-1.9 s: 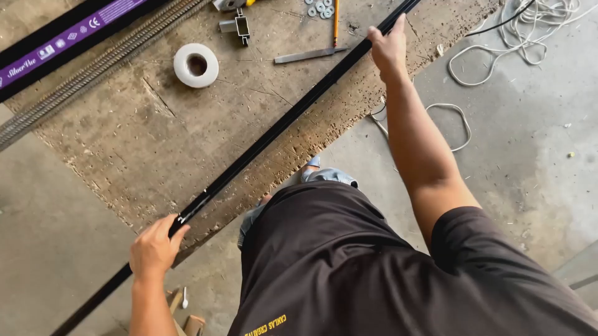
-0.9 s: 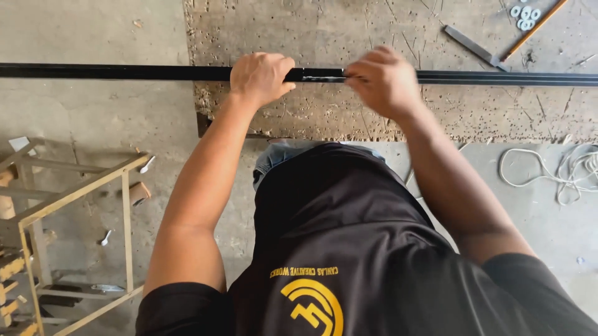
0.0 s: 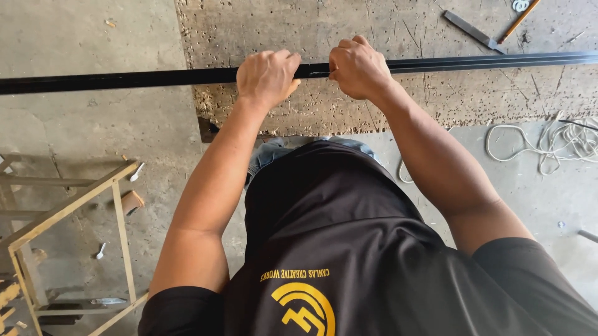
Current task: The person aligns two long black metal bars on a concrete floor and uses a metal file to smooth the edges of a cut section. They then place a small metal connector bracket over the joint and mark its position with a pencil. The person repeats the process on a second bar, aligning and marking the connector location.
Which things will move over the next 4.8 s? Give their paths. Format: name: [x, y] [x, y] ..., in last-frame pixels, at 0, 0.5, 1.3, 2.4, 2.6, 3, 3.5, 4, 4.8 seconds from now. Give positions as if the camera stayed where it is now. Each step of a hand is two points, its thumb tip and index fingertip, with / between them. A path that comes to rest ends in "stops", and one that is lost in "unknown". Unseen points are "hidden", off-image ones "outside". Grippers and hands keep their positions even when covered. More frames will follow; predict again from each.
long black metal bar with purple label and notch: [320, 70] [312, 70] [313, 70] [355, 69] [356, 66] [356, 70] [355, 76] [355, 79] [356, 74]
flat metal file: [474, 32] [474, 32] [474, 32] [459, 30] [458, 22] [496, 30] [325, 91] [318, 78] [314, 85]
left hand: [299, 78]/[289, 64] [300, 79]/[287, 68] [298, 76]/[290, 65] [301, 86]/[290, 60] [301, 89]/[291, 48] [298, 94]/[292, 54] [299, 87]/[284, 69] stops
right hand: [328, 79]/[335, 73] [322, 90]/[327, 89] [322, 76]/[326, 70] [461, 38]/[469, 27] [463, 36]/[472, 26] [495, 15]/[487, 31] [331, 110]/[332, 85] [320, 98]/[320, 78] [318, 108]/[319, 88]

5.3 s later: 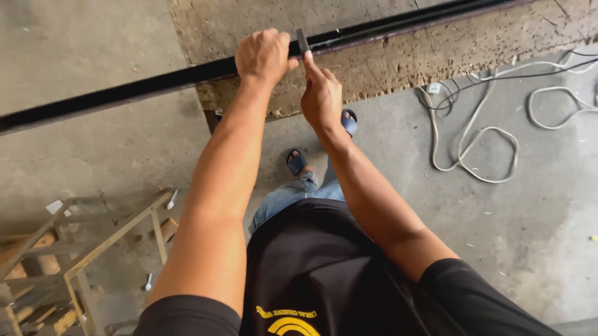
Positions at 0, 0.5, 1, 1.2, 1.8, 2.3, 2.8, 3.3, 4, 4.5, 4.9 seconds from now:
long black metal bar with purple label and notch: [349, 36] [349, 37] [349, 25] [354, 25] [353, 26] [371, 18] [352, 28] [354, 29] [352, 27] [351, 25] [352, 33]
flat metal file: [306, 49] [322, 44] [336, 37] [318, 32] [302, 27] outside [309, 42] [305, 36] [337, 22] [306, 37] [322, 39]
left hand: [301, 61]/[280, 49] [298, 62]/[275, 51] [300, 63]/[266, 35] [303, 58]/[269, 40] stops
right hand: [315, 72]/[310, 47] [326, 71]/[325, 46] [339, 67]/[337, 40] [325, 49]/[319, 30] [314, 59]/[310, 34] [331, 26]/[323, 10] [318, 65]/[315, 44] [312, 56]/[308, 29] [343, 50]/[341, 29] [320, 68]/[311, 42] [325, 63]/[322, 39]

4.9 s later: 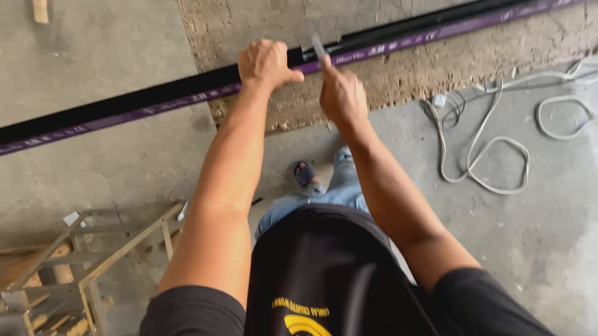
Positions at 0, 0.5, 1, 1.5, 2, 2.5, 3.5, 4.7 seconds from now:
flat metal file: [321, 53] [325, 54] [342, 53] [340, 44] [340, 46] [328, 78] [343, 47] [386, 10]
right hand: [326, 75]/[322, 53] [336, 72]/[331, 52] [341, 77]/[338, 57] [344, 68]/[345, 47] [344, 73]/[343, 49] [336, 100]/[334, 77] [353, 78]/[343, 49] [388, 47]/[385, 29]

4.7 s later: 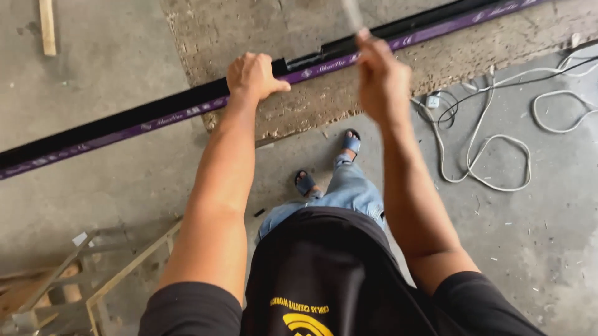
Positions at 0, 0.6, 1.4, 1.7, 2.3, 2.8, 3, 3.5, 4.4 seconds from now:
flat metal file: [356, 22] [324, 64] [318, 51] [321, 46] [360, 49] [330, 57] [322, 55] [318, 71] [318, 72]
right hand: [362, 56]/[357, 39] [332, 81]/[327, 71] [325, 75]/[318, 58] [329, 77]/[323, 59] [374, 70]/[365, 61] [344, 72]/[341, 75] [333, 67]/[335, 72] [324, 89]/[321, 73] [334, 91]/[325, 78]

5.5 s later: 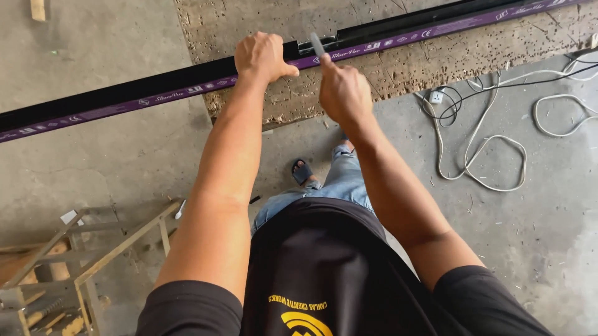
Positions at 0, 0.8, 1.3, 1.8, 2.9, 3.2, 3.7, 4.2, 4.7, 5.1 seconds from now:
flat metal file: [320, 52] [317, 56] [306, 61] [302, 45] [303, 66] [301, 55] [299, 52] [299, 43] [334, 25] [303, 67]
right hand: [330, 67]/[325, 49] [328, 75]/[321, 59] [316, 81]/[310, 62] [314, 73]/[308, 53] [311, 92]/[306, 75] [310, 86]/[303, 68] [307, 83]/[304, 68] [306, 75]/[302, 58] [339, 59]/[337, 34] [311, 89]/[304, 72]

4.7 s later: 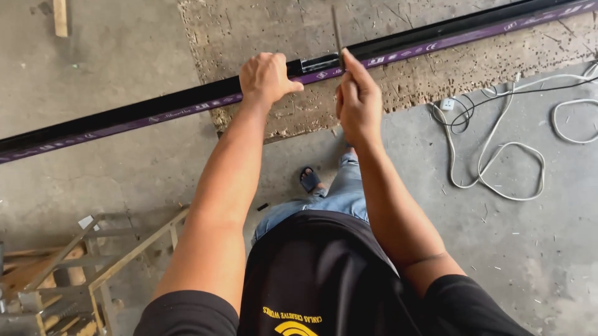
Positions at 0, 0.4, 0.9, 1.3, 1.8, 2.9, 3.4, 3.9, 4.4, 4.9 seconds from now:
long black metal bar with purple label and notch: [355, 56] [351, 57] [353, 59] [349, 62] [351, 56] [352, 58] [353, 59] [354, 63] [358, 69] [354, 71]
flat metal file: [338, 42] [308, 81] [305, 60] [306, 80] [386, 51] [339, 60] [414, 59] [454, 6] [439, 4] [439, 4]
left hand: [303, 86]/[276, 75] [303, 86]/[275, 75] [304, 85]/[279, 74] [300, 88]/[281, 78] [304, 88]/[276, 75] [301, 86]/[282, 79] [298, 88]/[283, 78] [306, 88]/[295, 78] [303, 94]/[299, 78] [305, 94]/[297, 68]
right hand: [343, 75]/[341, 51] [316, 103]/[310, 86] [313, 89]/[308, 74] [318, 98]/[310, 76] [391, 88]/[388, 66] [347, 90]/[346, 81] [419, 72]/[419, 61] [475, 10]/outside [456, 18]/outside [449, 60]/[448, 33]

